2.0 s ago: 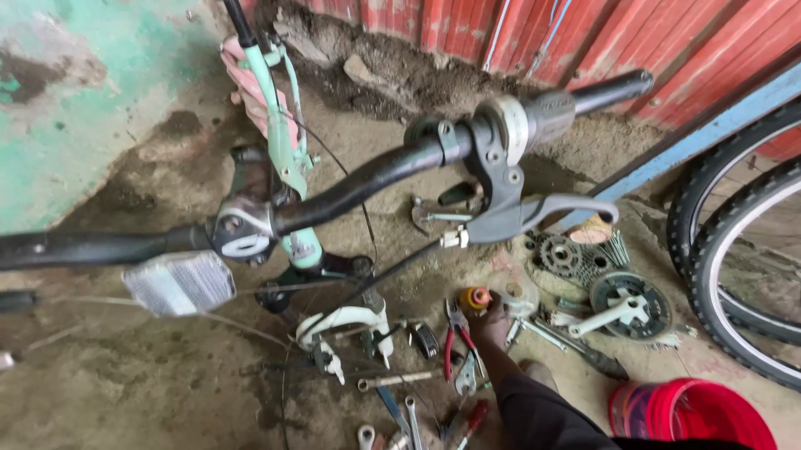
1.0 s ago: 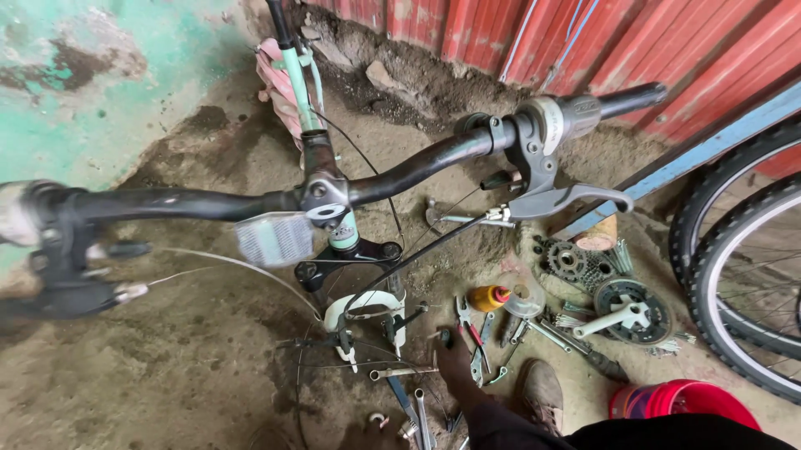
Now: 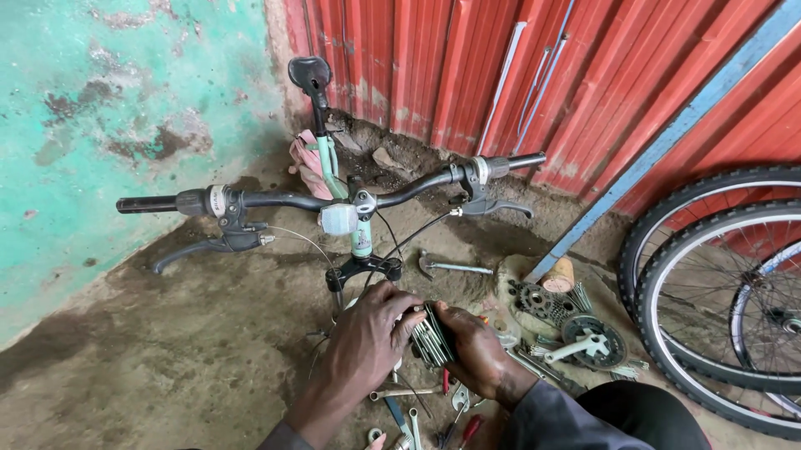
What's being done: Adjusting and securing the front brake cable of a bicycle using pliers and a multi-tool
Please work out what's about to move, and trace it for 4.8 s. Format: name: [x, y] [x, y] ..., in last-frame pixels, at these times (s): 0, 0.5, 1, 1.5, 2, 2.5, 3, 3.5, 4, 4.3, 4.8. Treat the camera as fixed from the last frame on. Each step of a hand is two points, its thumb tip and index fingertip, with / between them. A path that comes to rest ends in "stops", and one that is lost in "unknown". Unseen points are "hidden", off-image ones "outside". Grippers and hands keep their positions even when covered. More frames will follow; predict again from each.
folding hex key multi-tool: [431, 337] [421, 309] [431, 304] [439, 306] [443, 285] [456, 307] [451, 305] [455, 299] [447, 290] [435, 303] [438, 311]
left hand: [418, 316]/[416, 303] [395, 283]/[397, 291] [435, 309]/[427, 295] [429, 308]/[429, 295] [446, 295]/[413, 274] [468, 336]/[459, 285] [458, 333]/[444, 310] [446, 328]/[439, 318] [435, 317]/[432, 315] [413, 292]/[413, 292] [417, 307]/[412, 304]
right hand: [441, 306]/[423, 320] [448, 302]/[425, 299] [455, 292]/[441, 299] [463, 283]/[449, 303] [462, 297]/[459, 292] [475, 284]/[445, 284] [464, 292]/[440, 286] [460, 289]/[448, 263] [450, 292]/[439, 261] [435, 307]/[424, 287] [428, 312]/[417, 291]

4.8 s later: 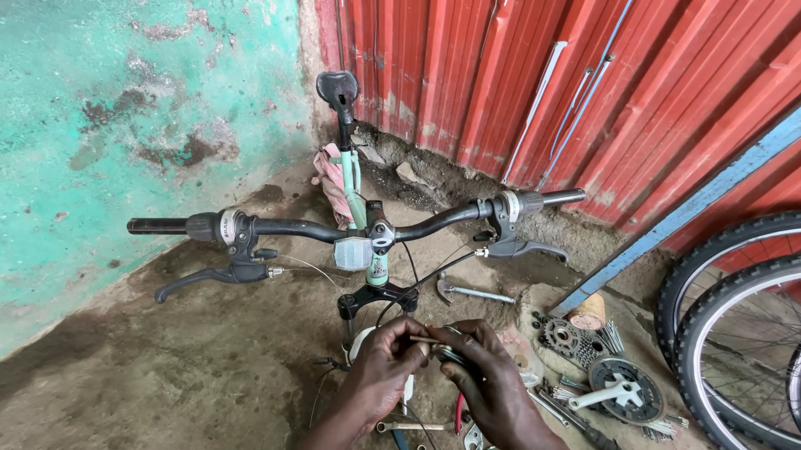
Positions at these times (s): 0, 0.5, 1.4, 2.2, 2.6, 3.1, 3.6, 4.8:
folding hex key multi-tool: [451, 356] [453, 379] [452, 390] [432, 389] [428, 377] [425, 382] [440, 370] [446, 373]
left hand: [427, 351]/[423, 346] [439, 346]/[434, 353] [458, 369]/[436, 364] [412, 354]/[425, 343] [416, 347]/[436, 336] [413, 346]/[435, 341] [409, 345]/[436, 340] [418, 340]/[429, 337]
right hand: [439, 365]/[429, 336] [465, 339]/[430, 349] [479, 346]/[434, 351] [457, 362]/[435, 368] [457, 362]/[438, 362] [444, 356]/[425, 356] [429, 362]/[442, 368] [433, 392]/[456, 357]

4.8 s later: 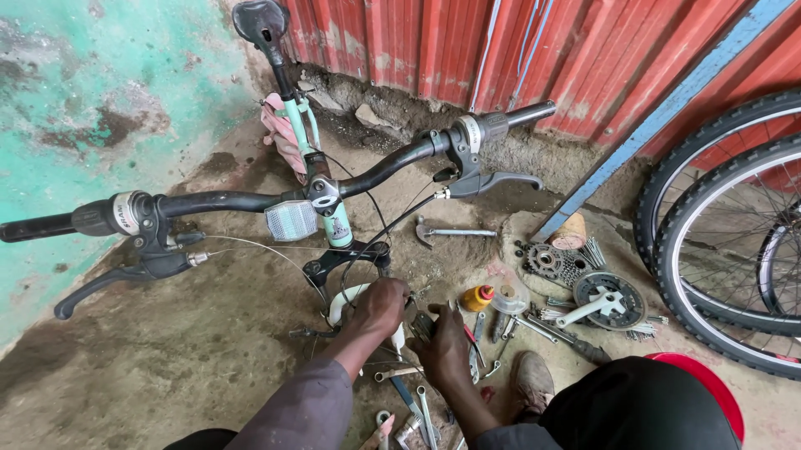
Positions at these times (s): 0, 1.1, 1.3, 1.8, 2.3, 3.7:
folding hex key multi-tool: [424, 326] [426, 346] [424, 347] [424, 338] [428, 336] [422, 327]
right hand: [413, 347]/[433, 309] [438, 315]/[417, 324] [411, 331]/[423, 321] [434, 311]/[410, 316] [433, 311]/[411, 314] [409, 331]/[421, 317]

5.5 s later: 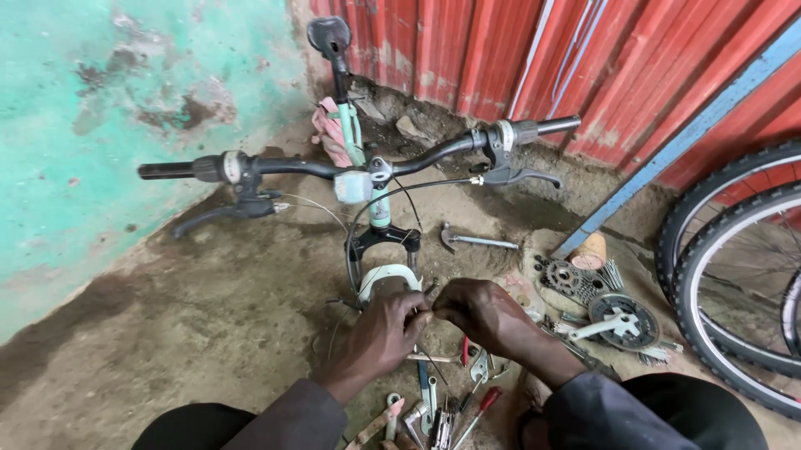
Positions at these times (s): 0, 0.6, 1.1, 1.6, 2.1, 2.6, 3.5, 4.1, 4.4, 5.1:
left hand: [425, 318]/[423, 319] [416, 323]/[421, 329] [400, 322]/[412, 315] [413, 312]/[417, 310] [414, 313]/[416, 312] [425, 317]/[423, 314] [420, 311]/[417, 308] [418, 309]/[413, 307] [414, 307]/[406, 311] [410, 322]/[410, 322]
right hand: [435, 311]/[443, 318] [439, 317]/[441, 326] [436, 311]/[425, 315] [440, 301]/[433, 286] [434, 302]/[433, 305] [444, 302]/[440, 316] [435, 302]/[437, 305] [443, 294]/[444, 300] [435, 286]/[430, 269] [433, 307]/[439, 308]

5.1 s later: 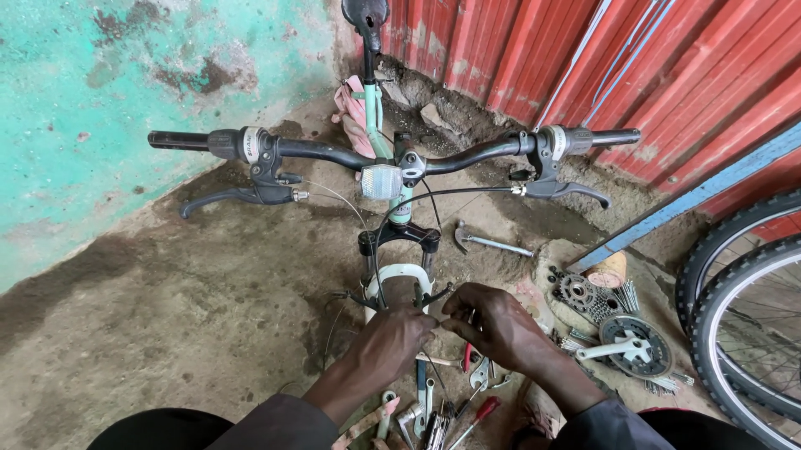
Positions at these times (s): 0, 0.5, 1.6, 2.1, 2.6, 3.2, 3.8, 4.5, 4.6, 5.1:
red-handled pliers: [468, 355] [468, 355] [468, 355] [468, 355] [479, 333] [478, 333] [473, 315] [435, 347] [437, 340] [435, 322]
front brake cable with black housing: [400, 204] [410, 220] [415, 199] [410, 210] [412, 239] [409, 247] [406, 222] [399, 220] [401, 225] [408, 234]
left hand: [419, 330]/[419, 330] [399, 302]/[379, 328] [451, 326]/[449, 338] [439, 326]/[445, 326] [433, 352]/[451, 337] [409, 346]/[418, 334] [404, 322]/[400, 329] [412, 316]/[415, 309] [414, 312]/[412, 311] [392, 328]/[389, 290]
right hand: [449, 320]/[455, 322] [460, 321]/[465, 328] [463, 315]/[465, 323] [508, 273]/[483, 296] [468, 353]/[485, 343] [465, 349]/[475, 361] [464, 319]/[464, 317] [432, 320]/[411, 318] [424, 321]/[411, 319] [424, 309]/[422, 309]

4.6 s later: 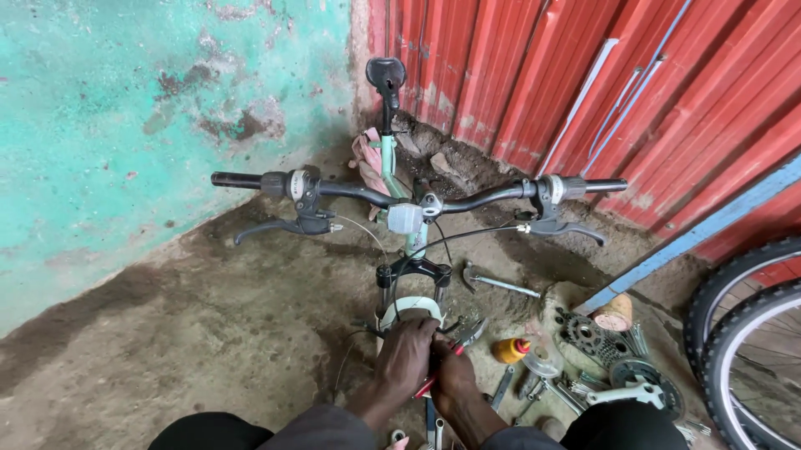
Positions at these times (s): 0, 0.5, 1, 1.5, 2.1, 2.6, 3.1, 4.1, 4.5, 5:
red-handled pliers: [456, 351] [452, 334] [455, 333] [454, 331] [443, 324] [439, 323] [428, 313] [428, 303] [451, 302] [468, 301]
front brake cable with black housing: [419, 249] [425, 258] [428, 256] [428, 255] [427, 257] [424, 261] [415, 249] [418, 252] [431, 252] [436, 255]
left hand: [431, 331]/[428, 331] [410, 346]/[408, 309] [391, 342]/[370, 304] [366, 333]/[359, 319] [365, 328]/[385, 342] [369, 327]/[404, 335] [386, 316]/[405, 323] [390, 319]/[405, 325] [392, 320]/[403, 323] [393, 323]/[399, 319]
right hand: [439, 341]/[426, 339] [439, 330]/[437, 330] [445, 330]/[443, 329] [441, 331]/[438, 328] [437, 330]/[430, 331] [433, 330]/[427, 330] [423, 317]/[416, 317] [423, 309]/[417, 308] [453, 303]/[448, 305] [467, 302]/[468, 308]

